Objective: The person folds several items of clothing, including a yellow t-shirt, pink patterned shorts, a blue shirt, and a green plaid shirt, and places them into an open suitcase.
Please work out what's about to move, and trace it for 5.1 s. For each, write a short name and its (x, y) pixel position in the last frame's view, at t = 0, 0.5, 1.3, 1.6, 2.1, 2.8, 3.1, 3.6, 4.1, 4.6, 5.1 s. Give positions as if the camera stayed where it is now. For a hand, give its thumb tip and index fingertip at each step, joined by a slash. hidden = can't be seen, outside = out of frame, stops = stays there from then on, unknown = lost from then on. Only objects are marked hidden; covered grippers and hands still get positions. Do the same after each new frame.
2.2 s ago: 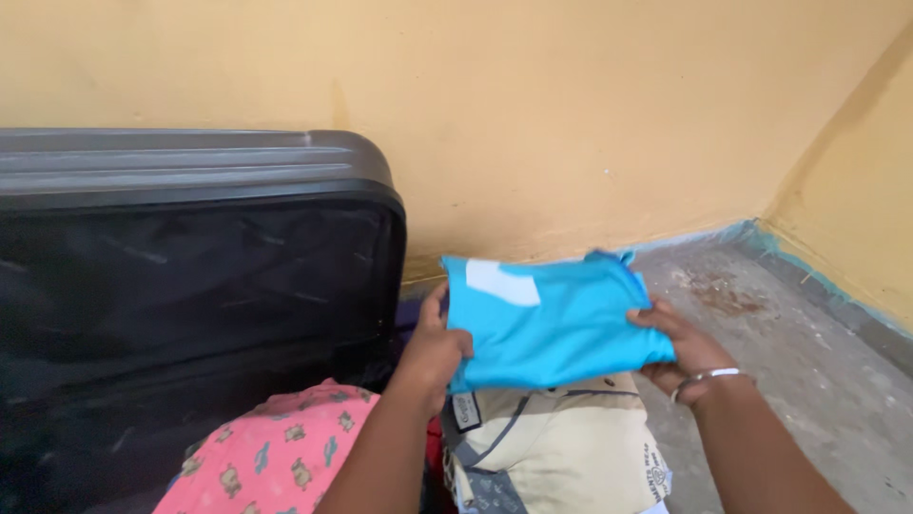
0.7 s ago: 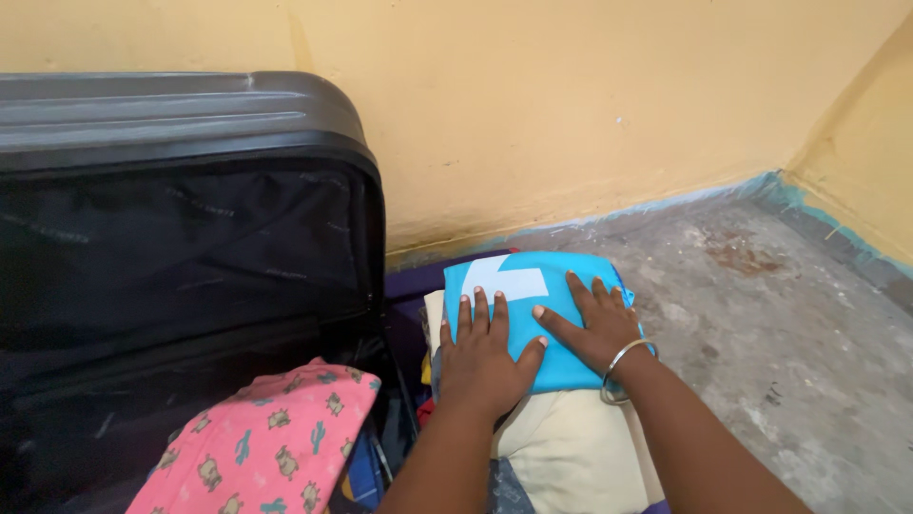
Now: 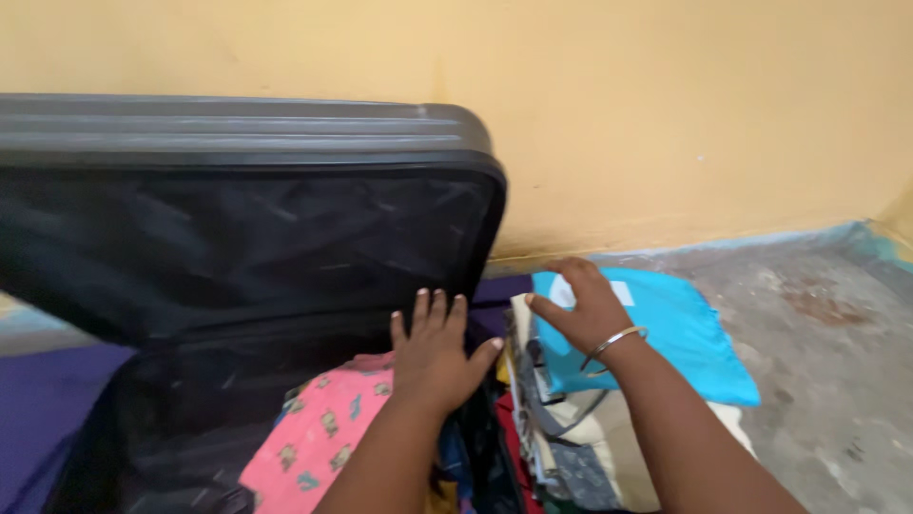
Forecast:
pink patterned shorts: (325, 435) (382, 426) (339, 411) (361, 388) (393, 379) (483, 294) (574, 277) (666, 377) (653, 408) (638, 416) (630, 418)
left hand: (498, 345)/(456, 296) (367, 449)/(338, 396) (360, 437)/(358, 396) (335, 403)/(353, 377) (342, 422)/(363, 386) (399, 327)/(431, 370) (476, 276)/(500, 297) (590, 410)/(580, 358) (571, 402)/(569, 404) (557, 436)/(540, 378) (577, 411)/(544, 338)
right hand: (532, 303)/(548, 267) (427, 400)/(444, 417) (387, 371)/(394, 373) (418, 332)/(395, 394) (429, 346)/(424, 338) (613, 226)/(596, 227) (709, 226)/(701, 230) (828, 401)/(787, 365) (778, 396)/(747, 394) (753, 413)/(753, 412) (708, 379)/(730, 355)

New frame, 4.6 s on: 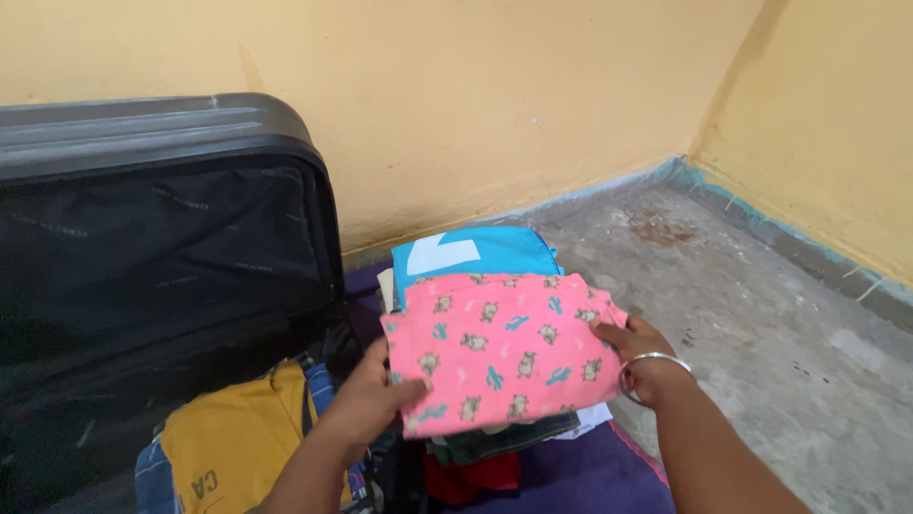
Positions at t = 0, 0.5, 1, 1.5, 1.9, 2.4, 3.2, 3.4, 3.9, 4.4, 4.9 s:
mustard yellow t-shirt: (240, 445) (240, 445) (240, 445) (240, 445) (240, 445) (240, 445) (245, 461) (230, 457) (198, 405) (164, 424) (153, 460)
left hand: (430, 385)/(414, 340) (447, 359)/(409, 303) (484, 369)/(443, 312) (476, 375)/(441, 316) (416, 377)/(382, 314) (268, 455)/(217, 422) (245, 472)/(228, 474) (212, 450)/(186, 454) (117, 379)/(115, 384) (148, 373)/(159, 313) (171, 342)/(187, 309)
right hand: (593, 323)/(598, 323) (557, 304)/(571, 280) (484, 338)/(519, 288) (484, 333)/(517, 290) (430, 319)/(439, 290) (318, 417)/(325, 399) (295, 459)/(317, 433) (275, 428)/(291, 398) (264, 321)/(262, 302) (238, 310)/(226, 277) (265, 414)/(275, 360)

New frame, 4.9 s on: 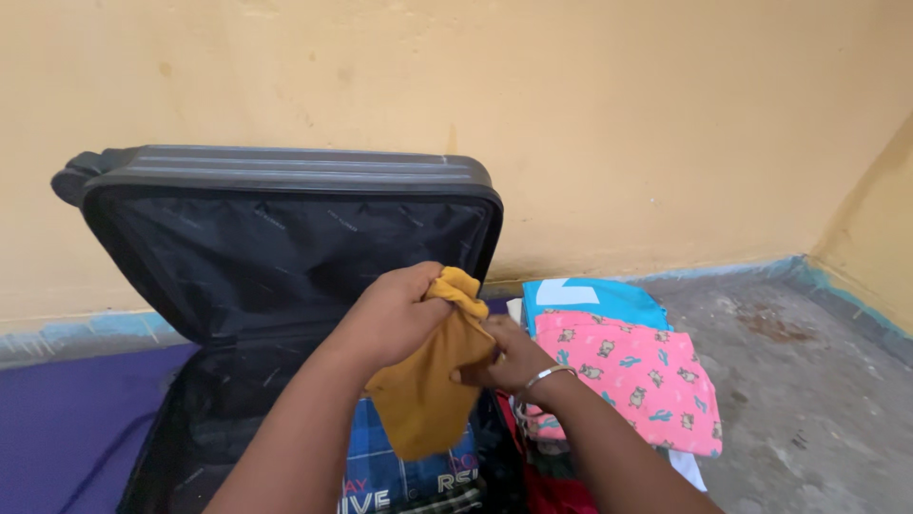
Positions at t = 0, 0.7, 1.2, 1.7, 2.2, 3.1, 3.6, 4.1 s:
mustard yellow t-shirt: (431, 368) (599, 283) (647, 261) (599, 262) (646, 226) (615, 293) (609, 304) (593, 311)
left hand: (444, 303)/(449, 287) (537, 239)/(539, 242) (618, 195)/(616, 204) (589, 180)/(590, 192) (566, 224)/(576, 209) (597, 312)/(587, 288) (602, 336)/(571, 306) (546, 316)/(527, 291)
right hand: (455, 377)/(461, 343) (637, 270)/(640, 257) (663, 279)/(645, 268) (591, 293)/(564, 256) (682, 256)/(698, 234) (617, 301)/(624, 276) (596, 328)/(606, 304) (566, 307)/(568, 285)

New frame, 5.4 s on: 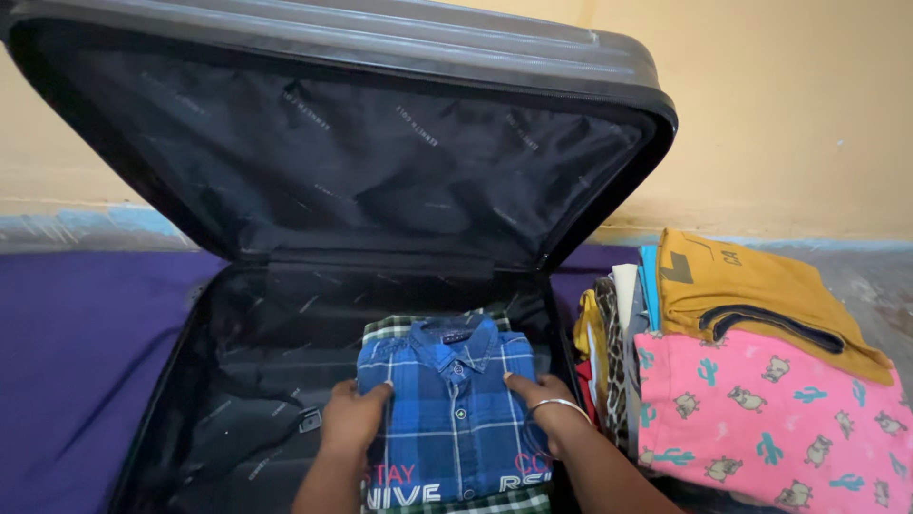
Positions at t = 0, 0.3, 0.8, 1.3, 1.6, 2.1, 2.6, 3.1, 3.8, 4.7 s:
blue plaid shirt: (449, 414) (442, 405) (461, 369) (735, 303) (854, 290) (813, 294) (781, 304) (755, 304) (784, 306) (784, 306)
left hand: (388, 385)/(355, 383) (386, 384)/(376, 386) (402, 328)/(401, 324) (673, 241)/(662, 215) (766, 209)/(748, 180) (731, 222)/(714, 195) (756, 272)/(718, 225) (758, 296)/(716, 261) (731, 321)/(690, 270) (563, 319)/(544, 264)
right hand: (507, 374)/(514, 381) (484, 374)/(514, 346) (518, 326)/(541, 299) (807, 255)/(818, 234) outside (880, 262)/(878, 250) (797, 272)/(811, 247) (738, 292)/(761, 254) (758, 286)/(769, 261) (565, 310)/(566, 274)

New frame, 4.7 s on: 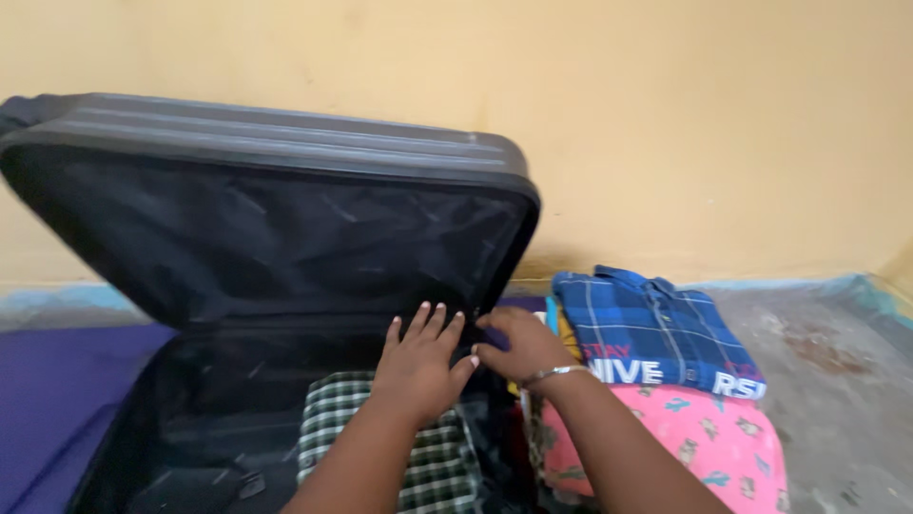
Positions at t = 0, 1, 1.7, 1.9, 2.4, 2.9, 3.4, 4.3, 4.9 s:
green plaid shirt: (364, 435) (395, 473) (421, 447) (433, 432) (419, 380) (357, 375) (358, 351) (529, 352) (686, 375)
left hand: (472, 360)/(458, 314) (352, 458)/(302, 454) (379, 375)/(390, 400) (392, 360)/(412, 387) (337, 352)/(383, 374) (310, 318)/(384, 307) (312, 279)/(403, 263) (339, 288)/(431, 302) (598, 312)/(576, 285)
right hand: (478, 352)/(480, 322) (408, 464)/(410, 431) (381, 424)/(411, 401) (399, 420)/(401, 401) (422, 374)/(423, 326) (426, 365)/(415, 351) (489, 369)/(476, 388) (657, 340)/(634, 333) (815, 332)/(792, 323)

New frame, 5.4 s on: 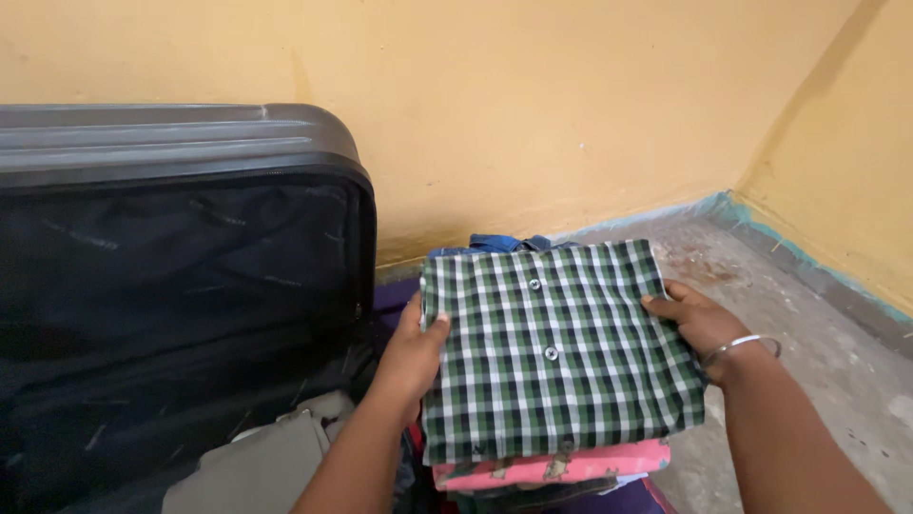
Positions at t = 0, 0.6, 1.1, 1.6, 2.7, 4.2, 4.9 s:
green plaid shirt: (553, 351) (551, 355) (547, 362) (565, 368) stops
folded grey trousers: (250, 468) (250, 468) (250, 468) (250, 468) (288, 500) (374, 351) (604, 293)
left hand: (445, 314)/(435, 287) (509, 316)/(462, 271) (537, 342)/(493, 292) (284, 375)/(248, 360) outside (251, 263)/(326, 265) (531, 218)/(531, 228)
right hand: (645, 301)/(637, 295) (622, 263)/(636, 242) (559, 291)/(581, 270) (335, 342)/(337, 333) (319, 495)/(343, 464) (460, 247)/(456, 207) (638, 228)/(635, 228)

